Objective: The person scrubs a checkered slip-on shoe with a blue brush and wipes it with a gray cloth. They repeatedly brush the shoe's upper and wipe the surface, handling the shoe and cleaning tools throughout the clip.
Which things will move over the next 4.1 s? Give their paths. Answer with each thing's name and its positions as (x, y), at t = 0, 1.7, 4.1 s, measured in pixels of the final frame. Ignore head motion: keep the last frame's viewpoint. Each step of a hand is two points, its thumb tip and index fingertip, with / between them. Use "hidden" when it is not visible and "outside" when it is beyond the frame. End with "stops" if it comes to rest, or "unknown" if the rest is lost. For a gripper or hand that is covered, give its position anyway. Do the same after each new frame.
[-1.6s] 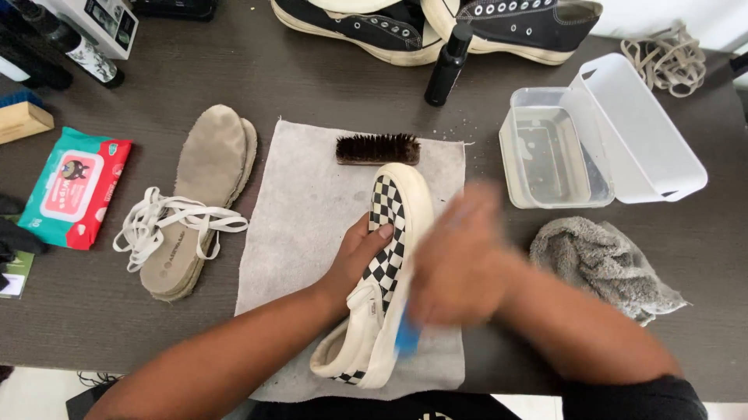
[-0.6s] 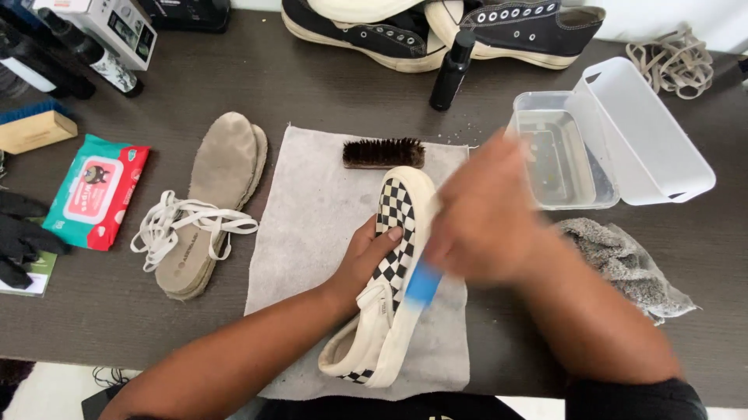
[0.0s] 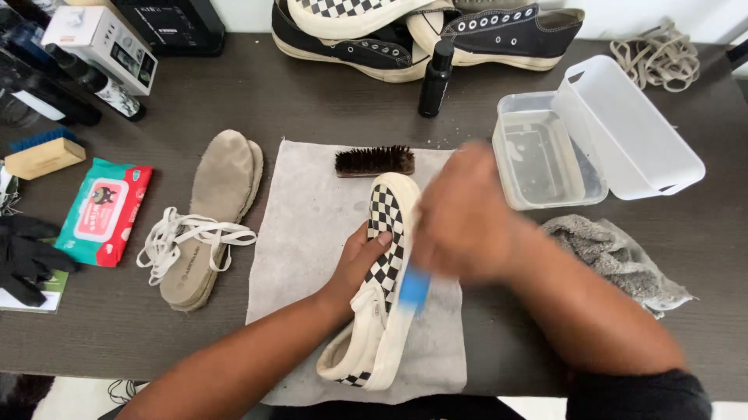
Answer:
blue and red scrub brush: (418, 273) (418, 320) (401, 341)
right hand: (425, 216)/(452, 239) (414, 303)/(430, 300) (430, 272)/(432, 282)

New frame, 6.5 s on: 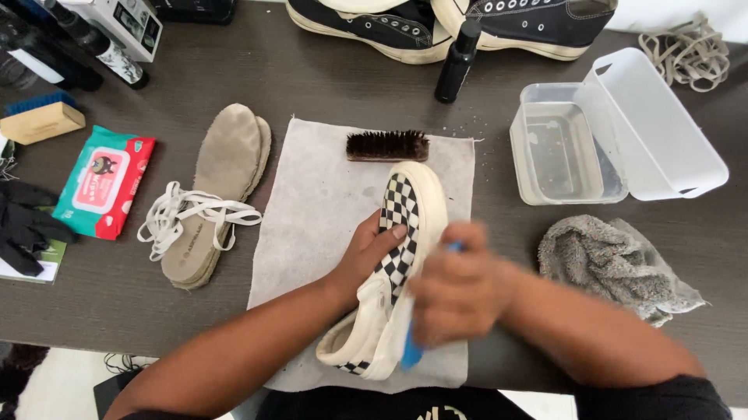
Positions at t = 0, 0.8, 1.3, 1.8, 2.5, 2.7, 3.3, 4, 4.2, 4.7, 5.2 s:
checkered slip-on shoe: (393, 271) (396, 271) (389, 268) (384, 267) (375, 261) (370, 258) (369, 258) (364, 261) (369, 264) (373, 280) (368, 266)
blue and red scrub brush: (420, 328) (439, 280) (423, 306) (420, 323) (498, 191) (484, 192) (455, 188) (448, 202) stops
gray fluffy cloth: (612, 265) (612, 265) (612, 265) (612, 265) (612, 265) (612, 265) (612, 265) (571, 281) (589, 275) (389, 177) (402, 258)
left hand: (402, 225)/(410, 224) (402, 227)/(412, 223) (396, 224)/(405, 225) (391, 227)/(403, 226) (376, 210)/(386, 230) (370, 207)/(385, 226) (357, 201)/(388, 216) (352, 202)/(391, 216) (357, 208)/(392, 217) (372, 221)/(397, 222) (380, 219)/(398, 216)
right hand: (428, 303)/(436, 294) (438, 263)/(451, 266) (442, 279)/(451, 272) (421, 305)/(440, 289) (525, 152)/(536, 177) (504, 193)/(502, 196) (460, 219)/(462, 213) (563, 304)/(594, 265) (570, 304)/(625, 263) (414, 217)/(377, 191) (392, 312)/(383, 291)

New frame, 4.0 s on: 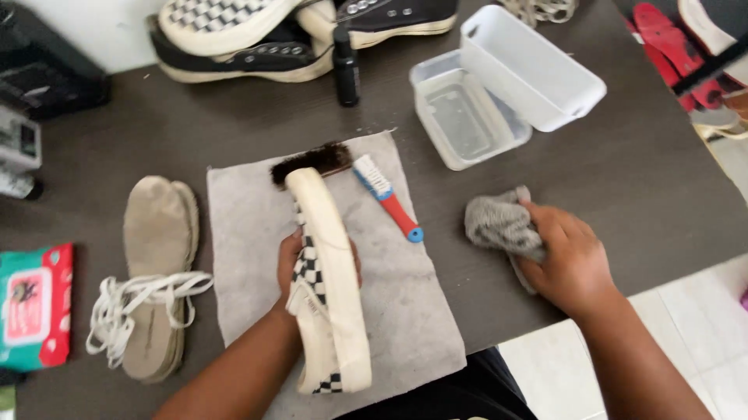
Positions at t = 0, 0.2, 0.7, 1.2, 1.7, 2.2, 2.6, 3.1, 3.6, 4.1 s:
checkered slip-on shoe: (327, 282) (332, 284) (340, 298) (330, 286) (335, 279) (335, 279) (333, 309) (332, 274) stops
gray fluffy cloth: (507, 228) (507, 220) (286, 207) (342, 272) (360, 348) (417, 327) (321, 264) (362, 372) (450, 319) (568, 204)
left hand: (294, 233)/(337, 231) (300, 236)/(338, 231) (318, 243)/(342, 235) (323, 239)/(342, 229) (320, 238)/(332, 239) (317, 234)/(339, 227) (311, 235)/(344, 224) (315, 234)/(330, 238) (307, 234)/(328, 234) (305, 210)/(322, 210)
right hand: (516, 248)/(526, 205) (514, 248)/(540, 196) (345, 227)/(299, 217) (361, 322)/(344, 306) (391, 387)/(367, 388) (479, 362)/(444, 338) (369, 279)/(347, 257) (392, 394)/(376, 391) (503, 364)/(479, 332) (582, 230)/(584, 198)

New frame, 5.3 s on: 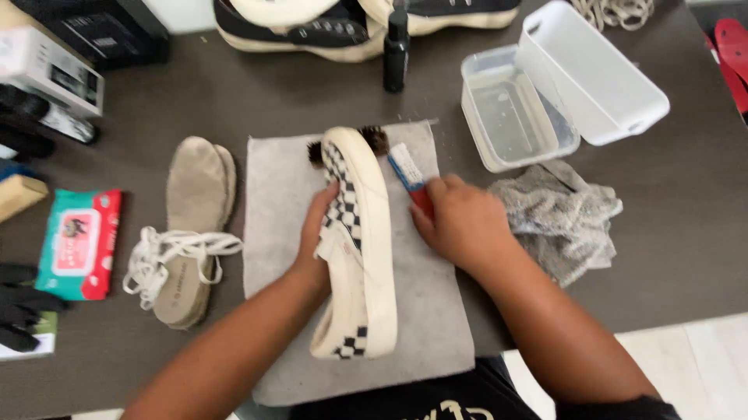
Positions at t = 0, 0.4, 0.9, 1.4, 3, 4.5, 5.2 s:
checkered slip-on shoe: (356, 245) (342, 274) (350, 286) (365, 284) (371, 288) (368, 291) (364, 286)
blue and red scrub brush: (415, 187) (427, 186) (454, 219) (458, 258) (401, 351) (403, 343) (403, 316)
left hand: (336, 188)/(363, 193) (354, 208)/(385, 218) (370, 226)/(384, 238) (379, 209)/(397, 231) (389, 217)/(396, 245) (389, 219)/(397, 246) (384, 213)/(397, 239)
right hand: (419, 214)/(434, 190) (428, 210)/(442, 182) (457, 222)/(450, 200) (451, 247)/(468, 242) (443, 245)/(449, 263) (462, 216)/(464, 228) (417, 273)/(424, 269)

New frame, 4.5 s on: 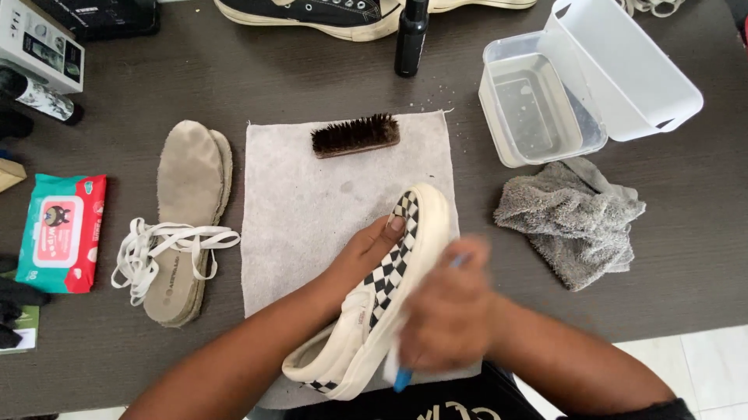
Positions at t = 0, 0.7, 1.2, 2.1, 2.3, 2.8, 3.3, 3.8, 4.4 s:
blue and red scrub brush: (414, 352) (414, 325) (419, 332) (446, 291) (408, 350) (426, 337) (477, 230) (427, 322) (467, 229)
right hand: (482, 218)/(486, 232) (433, 281)/(440, 276) (428, 296)/(437, 298) (466, 252)/(504, 196) (421, 322)/(441, 319) (433, 306)/(443, 319) (485, 197)/(489, 217) (437, 278)/(453, 291) (473, 198)/(497, 211)

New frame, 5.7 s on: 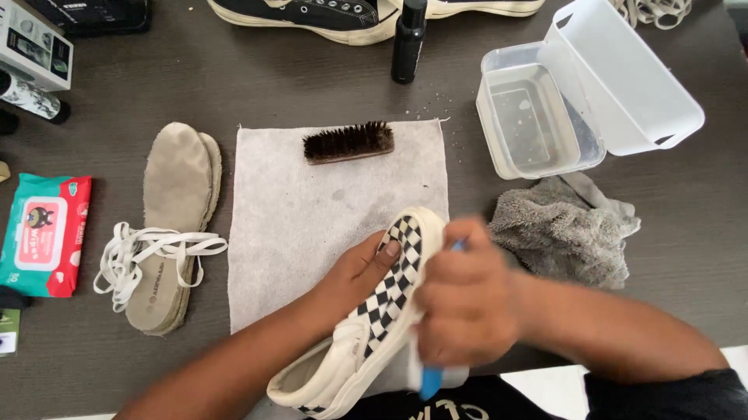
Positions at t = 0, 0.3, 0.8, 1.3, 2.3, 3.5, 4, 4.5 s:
blue and red scrub brush: (434, 355) (434, 341) (446, 317) (462, 255) (436, 338) (461, 249) (441, 295) (414, 372)
right hand: (431, 301)/(449, 302) (447, 295)/(457, 301) (452, 284)/(463, 295) (467, 219)/(486, 235) (443, 291)/(456, 298) (477, 204)/(475, 218) (461, 229)/(468, 247) (414, 290)/(433, 293)

